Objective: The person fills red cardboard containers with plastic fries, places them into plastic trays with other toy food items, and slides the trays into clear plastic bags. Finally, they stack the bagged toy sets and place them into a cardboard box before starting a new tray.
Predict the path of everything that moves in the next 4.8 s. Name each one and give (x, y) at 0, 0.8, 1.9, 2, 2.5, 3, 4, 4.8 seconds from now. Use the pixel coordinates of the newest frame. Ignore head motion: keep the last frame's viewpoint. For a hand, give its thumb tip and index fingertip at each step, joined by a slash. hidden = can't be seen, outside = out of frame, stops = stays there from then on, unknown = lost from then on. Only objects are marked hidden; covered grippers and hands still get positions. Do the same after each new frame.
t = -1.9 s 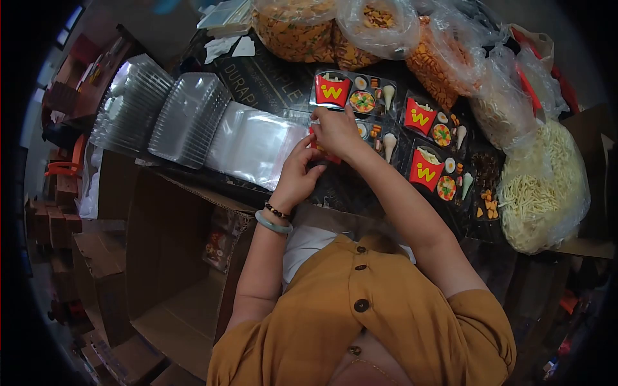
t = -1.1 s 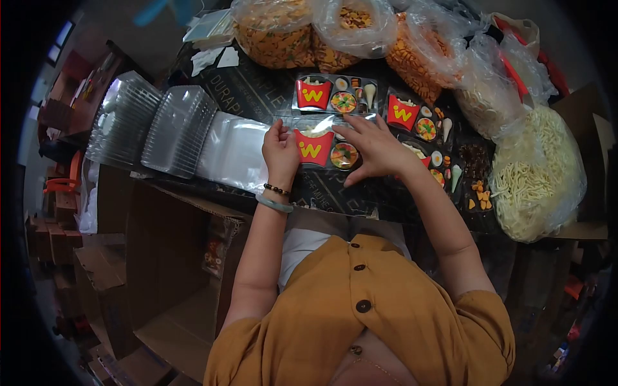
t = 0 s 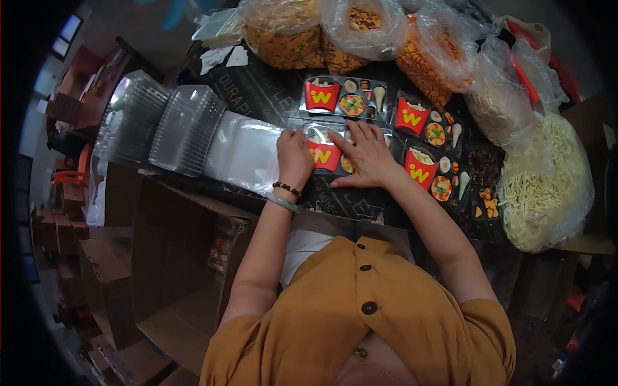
toy food tray with red fries carton: (344, 152) (344, 150) (343, 145) (344, 146) (335, 154) (307, 165) (258, 160) (251, 177)
clear plastic lid: (344, 150) (344, 150) (341, 147) (341, 148) (328, 158) (302, 169) (250, 165) hidden
clear plastic bag: (249, 152) (250, 153) (251, 156) (251, 158) (249, 158) (249, 156) (257, 159) (251, 184)
left hand: (304, 139)/(302, 130) (279, 182)/(276, 168) (257, 184)/(266, 164) (248, 177)/(251, 161) (242, 172)/(238, 159) (254, 185)/(262, 158) (268, 199)/(286, 168) (195, 222)/(205, 165)
right hand: (335, 184)/(332, 132) (327, 179)/(328, 130) (327, 170)/(326, 125) (329, 170)/(327, 126) (328, 184)/(314, 139) (296, 196)/(280, 154) (299, 185)/(305, 175) (257, 176)/(256, 155)

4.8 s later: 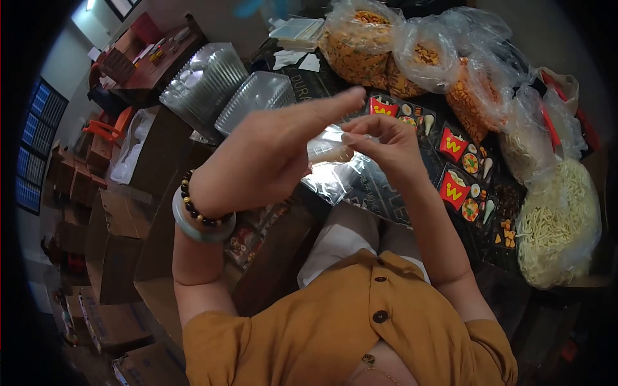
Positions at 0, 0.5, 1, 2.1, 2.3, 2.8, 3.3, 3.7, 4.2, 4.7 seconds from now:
toy food tray with red fries carton: (328, 152) (393, 222) (394, 228) (389, 234) (388, 234) (376, 243) stops
toy food tray with red fries carton: (467, 199) (467, 199) (467, 199) (467, 199) (467, 199) (467, 199) (419, 187) (413, 179) (412, 177) (432, 177)
clear plastic lid: hidden hidden hidden hidden hidden hidden hidden (254, 107) (256, 106) (409, 143)
clear plastic bag: (333, 154) (396, 211) (396, 221) (390, 232) (388, 233) (376, 243) stops
left hand: (308, 149)/(357, 99) (392, 161)/(396, 164) (410, 175)/(415, 179) (384, 213)/(389, 211) (377, 198)/(381, 195) (402, 279)/(407, 267) (389, 217)/(387, 208) (260, 110)/(253, 114) (256, 114)/(253, 114) (381, 128)/(389, 118)
right hand: (350, 142)/(350, 129) (441, 172)/(448, 169) (417, 196)/(419, 186) (431, 232)/(430, 228) (430, 232)/(428, 229) (459, 218)/(484, 189) (412, 213)/(437, 173) (410, 202)/(428, 164) (416, 208)/(433, 171) (495, 176)/(511, 159)

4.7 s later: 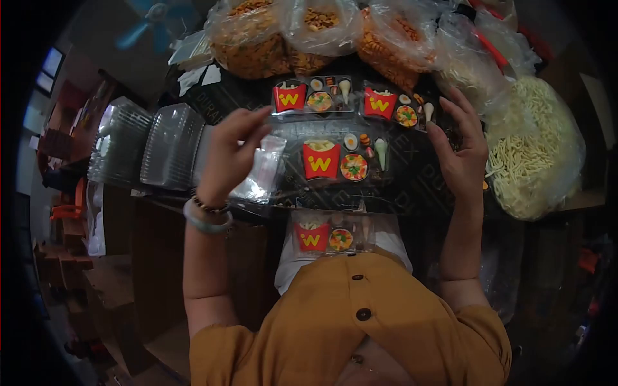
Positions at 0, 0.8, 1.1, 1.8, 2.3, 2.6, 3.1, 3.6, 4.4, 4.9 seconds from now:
toy food tray with red fries carton: (346, 158) (340, 160) (339, 159) (336, 158) (339, 158) (340, 158) (341, 157) (341, 152) (337, 154) (312, 163)
clear plastic lid: (304, 130) (341, 158) (341, 157) (340, 155) (342, 155) (342, 155) (343, 154) (343, 151) (339, 153) (319, 162)
clear plastic bag: (246, 166) (246, 166) (237, 161) (246, 165) (246, 160) (243, 157) (236, 157) stops
left hand: (265, 128)/(271, 113) (309, 150)/(302, 137) (288, 174)/(258, 154) (231, 161)/(204, 153) (231, 160)/(203, 150) (231, 153)/(205, 148) (262, 165)/(244, 149) (264, 170)/(259, 172) (246, 176)/(246, 156) (247, 191)/(255, 171)
right hand: (428, 129)/(444, 101) (339, 195)/(333, 139) unknown

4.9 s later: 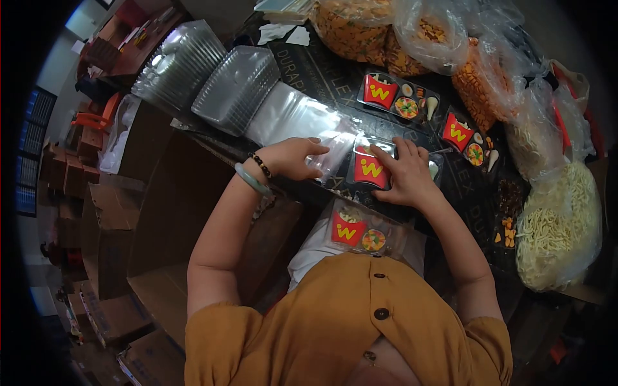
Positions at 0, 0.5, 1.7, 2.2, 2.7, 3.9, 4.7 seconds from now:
toy food tray with red fries carton: (394, 167) (385, 171) (349, 152) (309, 139) (382, 245) (388, 224) (385, 222)
clear plastic lid: (394, 166) (387, 171) (348, 152) hidden hidden hidden hidden
clear plastic bag: (303, 130) (305, 133) (311, 133) (313, 135) (386, 227) (391, 215) (389, 213)
left hand: (312, 167)/(326, 150) (303, 150)/(309, 134) (311, 176)/(338, 140) (329, 188)/(362, 163) (351, 189)/(403, 132) (385, 166)/(392, 162) (381, 166)/(386, 160)
right hand: (380, 192)/(375, 148) (375, 196)/(367, 150) (382, 157)/(401, 135) (339, 161)/(338, 156) (436, 184)/(440, 169) (405, 169)/(401, 160) (450, 178)/(450, 170)

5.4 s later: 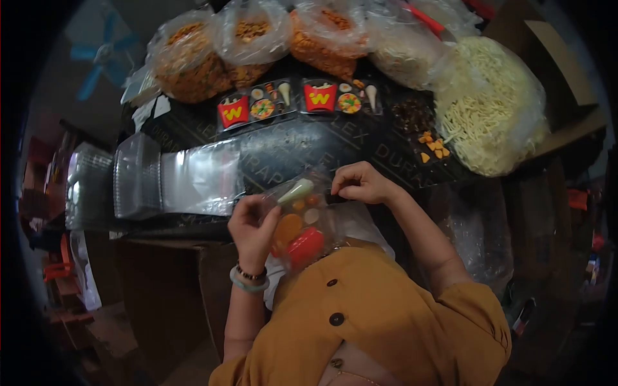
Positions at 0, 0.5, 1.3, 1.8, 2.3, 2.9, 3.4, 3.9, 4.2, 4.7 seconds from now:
toy food tray with red fries carton: (299, 223) (307, 238) stops
toy food tray with red fries carton: (341, 97) (341, 97) (341, 97) (341, 97) (330, 128) (325, 136) (321, 135) (323, 135) (322, 136) (326, 139)
clear plastic lid: hidden hidden (134, 174) (134, 174) (135, 174) (134, 173) (132, 172) (251, 160) (275, 97) (322, 141)
clear plastic bag: (299, 223) (307, 238) stops
left hand: (276, 208)/(266, 200) (335, 259)/(326, 244) (145, 212)/(133, 193) (141, 181)/(127, 175) (132, 180)/(132, 183) (132, 186)/(131, 182) (107, 185)/(104, 177) (219, 147)/(225, 143) (251, 118)/(259, 114) (304, 119)/(304, 109)
right hand: (347, 190)/(341, 192) (463, 242)/(462, 247) (476, 231)/(481, 233) (358, 146)/(356, 106) (329, 162)/(314, 107) (346, 118)/(344, 113) (334, 122)/(336, 114) (302, 168)/(290, 144) (321, 167)/(314, 149) (347, 167)/(324, 112)

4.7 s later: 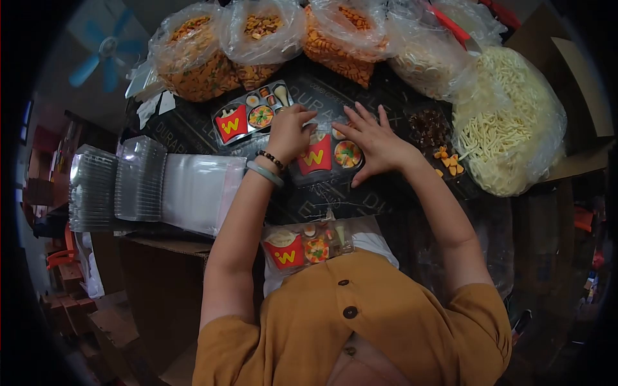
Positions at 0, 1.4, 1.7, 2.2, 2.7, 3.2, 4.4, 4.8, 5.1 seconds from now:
toy food tray with red fries carton: (337, 151) (322, 155) (315, 157) (310, 157) (293, 177) (253, 185) (191, 200) (251, 232) (303, 206)
clear plastic lid: (333, 150) (324, 152) (317, 154) (312, 154) (296, 174) (257, 183) hidden hidden hidden
clear plastic bag: (203, 192) (200, 191) (198, 193) (202, 193) (200, 194) (194, 195) (192, 201) (231, 223) (297, 196)
left hand: (315, 128)/(315, 116) (233, 212)/(227, 199) (227, 217)/(228, 184) (206, 205)/(203, 188) (206, 210)/(196, 194) (214, 226)/(215, 192) (197, 241)/(215, 204) (172, 213)/(166, 192) (251, 154)/(258, 152)
right hand: (357, 182)/(336, 122) (301, 187)/(298, 138) (292, 191)/(290, 140) (292, 189)/(284, 143) (285, 203)/(262, 165) (237, 216)/(218, 177) (217, 184)/(225, 161) (214, 180)/(218, 171) (310, 129)/(310, 124)

